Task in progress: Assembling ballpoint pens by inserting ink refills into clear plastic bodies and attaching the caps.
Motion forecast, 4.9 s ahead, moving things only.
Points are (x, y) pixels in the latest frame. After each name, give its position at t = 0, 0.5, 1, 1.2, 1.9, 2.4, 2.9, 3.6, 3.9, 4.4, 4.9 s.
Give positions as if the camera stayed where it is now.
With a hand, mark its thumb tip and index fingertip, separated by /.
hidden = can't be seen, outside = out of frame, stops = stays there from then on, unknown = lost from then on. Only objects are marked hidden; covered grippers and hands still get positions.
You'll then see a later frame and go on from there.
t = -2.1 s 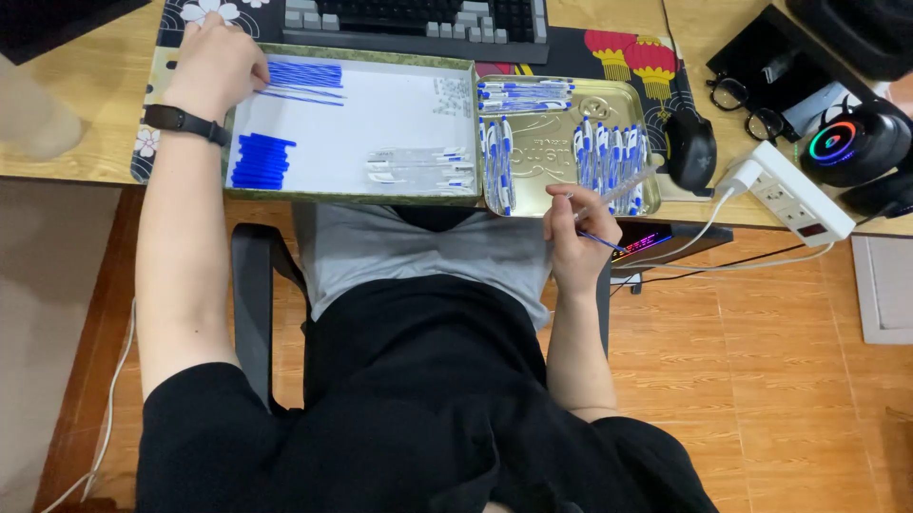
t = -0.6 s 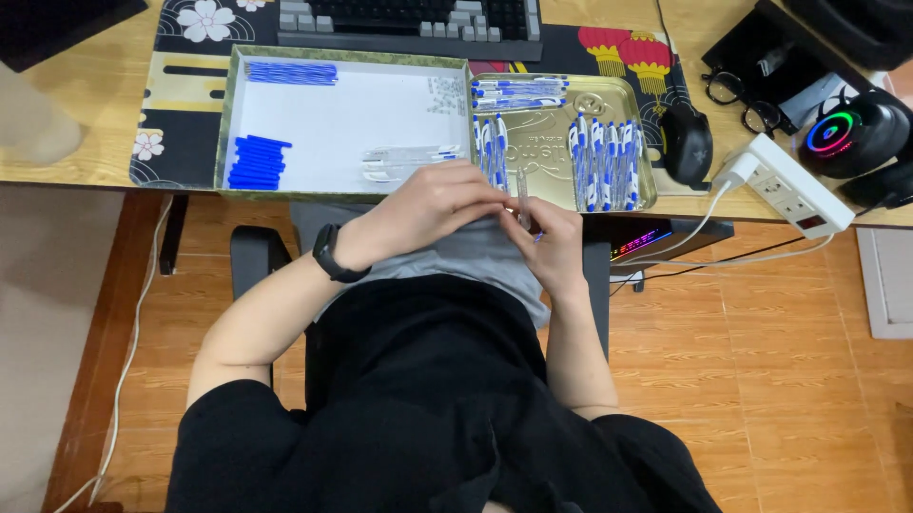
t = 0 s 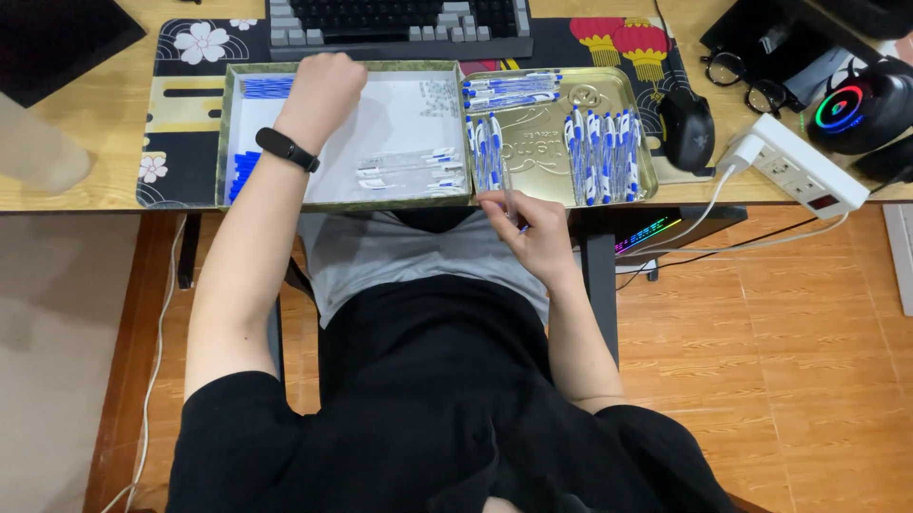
clear pen barrel: (509, 202) (507, 199) (524, 194) (489, 173) (377, 107) (378, 147) (376, 147) (370, 155) stops
thin blue ink refill: (514, 218) (514, 221) (512, 214) (510, 214) (505, 213) (497, 214) (483, 210) (464, 204) hidden hidden hidden
left hand: (330, 82)/(338, 98) (350, 81)/(365, 91) (448, 92)/(445, 92) (523, 227)/(521, 209) (376, 125)/(377, 101) (389, 146)/(386, 141) (391, 143)/(388, 141) (469, 224)/(471, 213) (454, 211)/(469, 203) (461, 221)/(479, 217) (461, 223)/(477, 218)
right hand: (488, 204)/(512, 226) (487, 210)/(483, 212) (492, 196)/(477, 186) (484, 217)/(476, 214) (481, 202)/(471, 191) (478, 209)/(468, 196) (485, 199)/(467, 198) (465, 210)/(474, 248) (479, 197)/(469, 213) (502, 162)/(513, 174) (514, 174)/(522, 178)

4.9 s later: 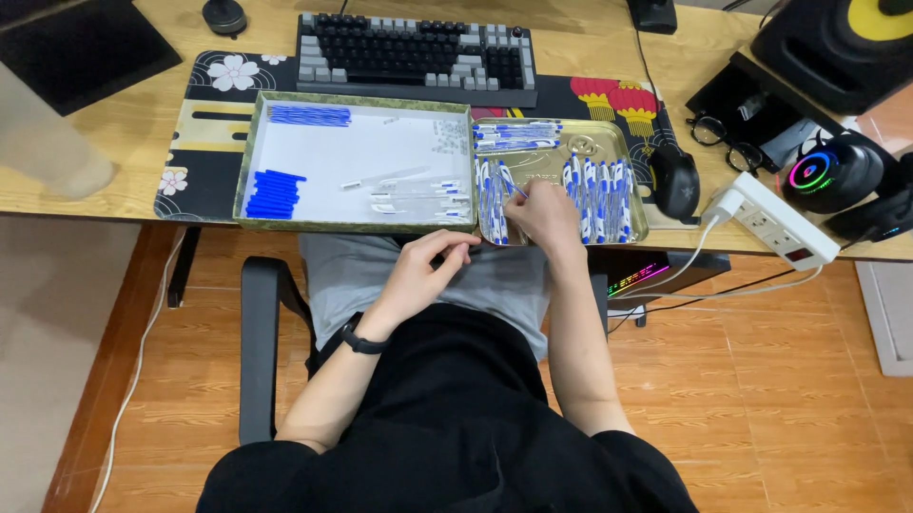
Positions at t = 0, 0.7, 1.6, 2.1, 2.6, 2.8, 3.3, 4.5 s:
thin blue ink refill: hidden (493, 247) (526, 231) (492, 262) (490, 260) (490, 267) (511, 240) (517, 240)
clear pen body with white clip: (509, 200) (469, 253) (437, 227) (441, 234) (447, 233) (448, 232) (453, 237) (458, 249)
blue pen plunger cap: hidden (475, 213) (438, 200) (428, 201) (427, 204) (430, 207) (447, 221) (475, 234)
left hand: (463, 246)/(478, 242) (458, 242)/(471, 224) (433, 226)/(451, 208) (441, 224)/(446, 204) (442, 226)/(446, 210) (445, 228)/(451, 215) (459, 240)/(455, 227) (472, 247)/(457, 243)
right hand: (513, 208)/(520, 212) (469, 265)/(473, 258) (495, 220)/(474, 235) (459, 244)/(451, 226) (460, 240)/(453, 231) (458, 240)/(453, 232) (485, 226)/(461, 231) (472, 237)/(473, 225)

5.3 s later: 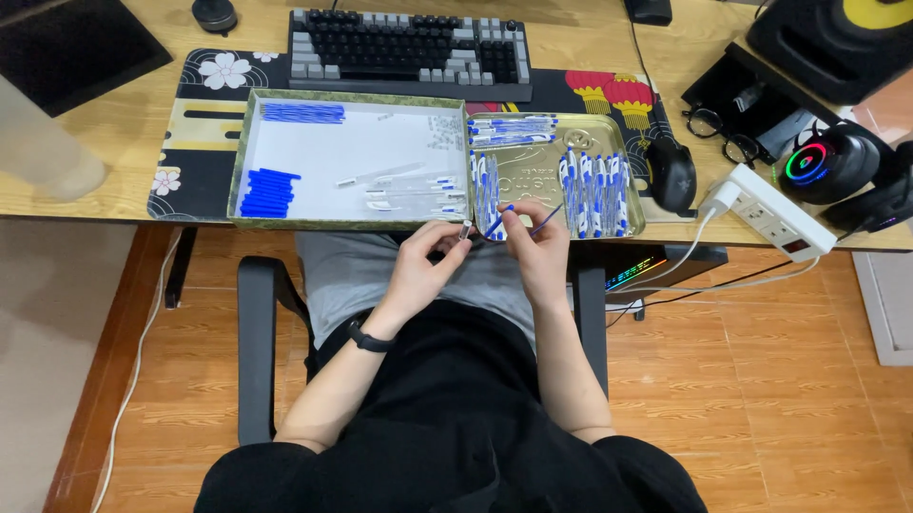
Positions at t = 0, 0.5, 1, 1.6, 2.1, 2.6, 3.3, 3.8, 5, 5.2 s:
green box with white lining: (351, 160) (351, 160) (351, 160) (351, 160) (351, 160) (351, 160) (351, 160) (353, 153) (465, 166) (478, 165)
gold tin lid of pens: (553, 177) (553, 177) (553, 177) (553, 177) (553, 177) (553, 177) (553, 173) (558, 171) (609, 155) (577, 150)
thin blue ink refill: (546, 219) (503, 233) (510, 235) (505, 218) (499, 217) (552, 252) hidden hidden hidden hidden
clear pen body with white clip: (461, 238) (454, 238) (463, 236) (480, 255) (485, 257) (523, 276) (570, 298) (565, 301) (603, 312) (583, 315)
blue pen plunger cap: (499, 219) (459, 248) (467, 229) (278, 150) (275, 164) (405, 159) stops
left hand: (469, 242)/(470, 228) (457, 245)/(463, 236) (470, 246)/(472, 236) (277, 155)/(281, 145) (280, 159)/(288, 161) (409, 186)/(400, 166) (363, 148)/(350, 112) (258, 147)/(249, 119) (393, 158)/(374, 144) (406, 157)/(388, 141)
right hand: (506, 211)/(502, 204) (459, 239)/(454, 234) (469, 233)/(463, 223) (494, 220)/(496, 200) (491, 223)/(490, 203) (530, 252)/(533, 273) (553, 231)/(558, 253) (562, 235)/(571, 256) (613, 223)/(614, 253) (590, 220)/(593, 253)

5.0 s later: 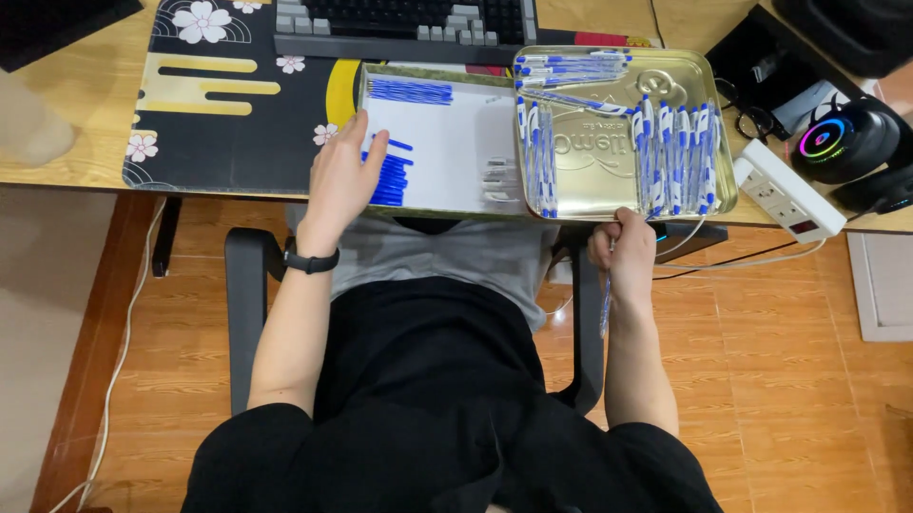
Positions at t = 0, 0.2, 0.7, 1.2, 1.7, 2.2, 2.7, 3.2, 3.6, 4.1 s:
green box with white lining: (468, 143) (482, 142) (475, 145) (475, 145) (475, 145) (475, 145) (482, 127) (487, 132) (491, 132) (495, 133)
gold tin lid of pens: (622, 134) (589, 128) (444, 99) (351, 111) (224, 113) (240, 141) (274, 135) stops
thin blue ink refill: hidden hidden hidden (399, 205) (418, 253) (495, 213) (544, 216) (555, 221) (569, 219) hidden
clear pen body with white clip: (606, 299) (586, 302) (485, 286) (428, 285) (456, 305) (504, 284) hidden hidden hidden hidden
left hand: (389, 132)/(368, 115) (404, 131)/(384, 112) (324, 117)/(339, 109) (231, 109)/(261, 120) (106, 115)/(124, 128) (128, 112)/(160, 130) (255, 144)/(253, 121) (395, 205)/(390, 158) (394, 210)/(395, 163) (394, 207)/(404, 171)
right hand: (622, 207)/(621, 238) (597, 203)/(599, 238) (467, 188)/(477, 222) (372, 195)/(391, 240) (386, 250)/(416, 272) (471, 201)/(480, 244) (525, 193)/(515, 217) (543, 199)/(523, 200) (548, 199)/(530, 205) (552, 194)/(537, 200)

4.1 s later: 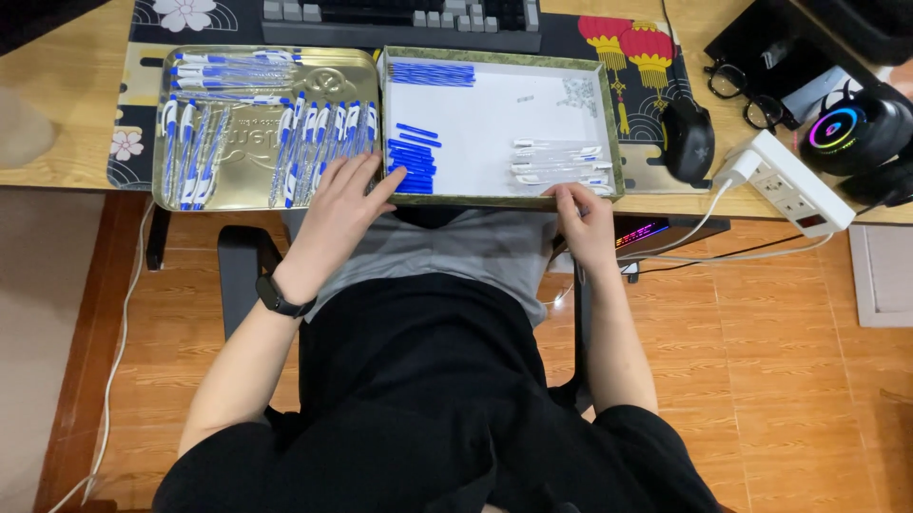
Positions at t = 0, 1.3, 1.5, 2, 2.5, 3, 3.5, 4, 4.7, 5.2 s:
thin blue ink refill: hidden hidden (566, 225) (544, 201) (621, 159) (653, 128) (603, 158) (593, 162) (614, 143) (580, 111)
clear pen body with white clip: hidden (491, 237) (501, 228) (498, 201) (577, 125) (602, 133) (582, 158) (567, 176) (564, 183) hidden
thin blue ink refill: hidden hidden hidden hidden (505, 213) (496, 200) (490, 191) (487, 187) (493, 191) (502, 200)
left hand: (395, 204)/(405, 167) (469, 227)/(474, 217) (467, 224)/(475, 213) (485, 233)/(488, 221) (492, 243)/(496, 231) (487, 237)/(492, 229) (484, 232)/(490, 223) (482, 229)/(488, 222) (483, 231)/(488, 225) (488, 235)/(492, 229)
right hand: (558, 189)/(542, 195) (506, 239)/(489, 213) (536, 227)/(518, 219) (494, 206)/(493, 195) (563, 147)/(559, 121) (614, 136)/(594, 124) (588, 169)/(589, 148) (585, 191)/(583, 181) (582, 154)/(576, 146) (534, 130)/(532, 125)

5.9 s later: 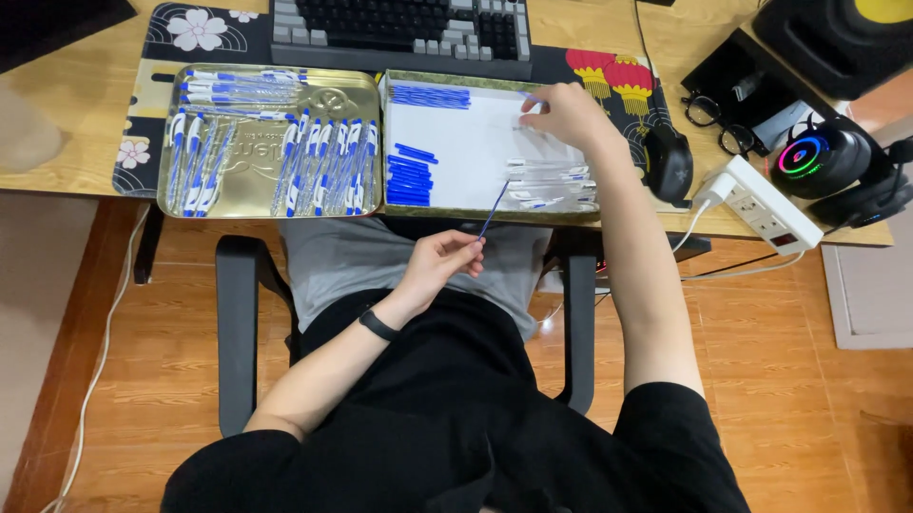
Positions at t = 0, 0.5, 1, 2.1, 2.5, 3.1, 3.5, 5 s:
thin blue ink refill: (548, 117) (537, 107) (479, 129) (455, 99) (499, 173) (516, 209) (506, 242) (508, 240)
thin blue ink refill: (492, 211) (489, 208) (461, 136) (422, 105) (430, 110) stops
blue and white ballpoint pen: hidden (287, 165) (287, 165) (287, 165) (285, 162) (349, 153) (462, 241) (443, 227)
left hand: (479, 248)/(484, 245) (476, 245)/(483, 242) (469, 237)/(483, 228) (395, 199)/(406, 188) (280, 163)/(278, 151) (345, 170)/(348, 137) (453, 246)/(464, 233) (453, 232)/(444, 213)
right hand: (521, 119)/(527, 117) (523, 115)/(516, 126) (454, 138)/(462, 153) (445, 96)/(449, 112) (494, 178)/(477, 181) (501, 218)/(488, 210) (470, 231)/(463, 221) (465, 228)/(454, 224)

